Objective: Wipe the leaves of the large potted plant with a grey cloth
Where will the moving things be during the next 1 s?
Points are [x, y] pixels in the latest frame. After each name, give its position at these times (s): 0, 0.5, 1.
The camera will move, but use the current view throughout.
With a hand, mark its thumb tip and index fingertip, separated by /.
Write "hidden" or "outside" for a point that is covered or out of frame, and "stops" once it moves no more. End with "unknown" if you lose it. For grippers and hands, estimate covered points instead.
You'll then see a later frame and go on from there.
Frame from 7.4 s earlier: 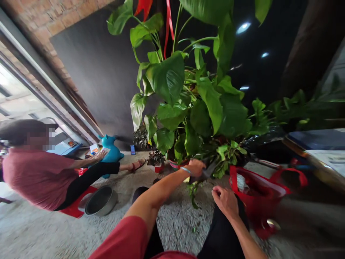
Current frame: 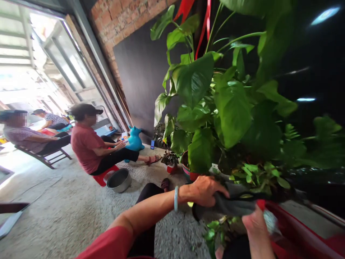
grey cloth: [227, 204] [211, 210] [222, 211]
left hand: [210, 198]/[227, 200] [200, 196]/[209, 201] [200, 202]/[218, 209]

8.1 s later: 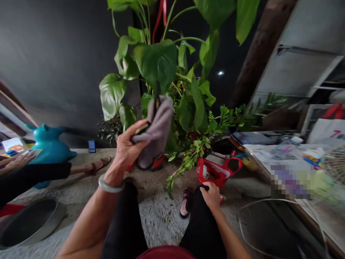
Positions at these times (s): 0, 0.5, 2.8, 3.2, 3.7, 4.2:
grey cloth: [155, 131] [171, 93] [205, 90] [218, 102] [202, 115] [186, 124]
left hand: [152, 141]/[150, 127] [162, 108]/[162, 78] [177, 134]/[177, 112] [179, 136]/[176, 116] unknown
right hand: [203, 186]/[202, 183] [206, 168]/[204, 165] [212, 104]/[221, 93] [218, 111]/[225, 107] [204, 126]/[203, 124] [191, 134]/[191, 133]

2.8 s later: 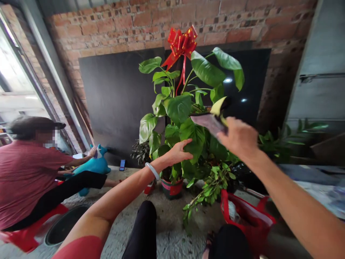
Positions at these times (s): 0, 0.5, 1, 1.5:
grey cloth: [213, 124] [228, 132] [213, 142] [200, 149]
right hand: [220, 134]/[227, 126] [228, 139]/[236, 136] [215, 151]/[215, 149] [204, 158]/[205, 157]

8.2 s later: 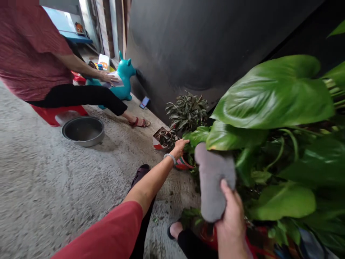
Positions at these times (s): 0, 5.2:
grey cloth: [215, 180] [244, 214]
left hand: [190, 141]/[186, 142] [205, 164]/[201, 165]
right hand: [218, 177]/[216, 174] [249, 222]/[245, 212]

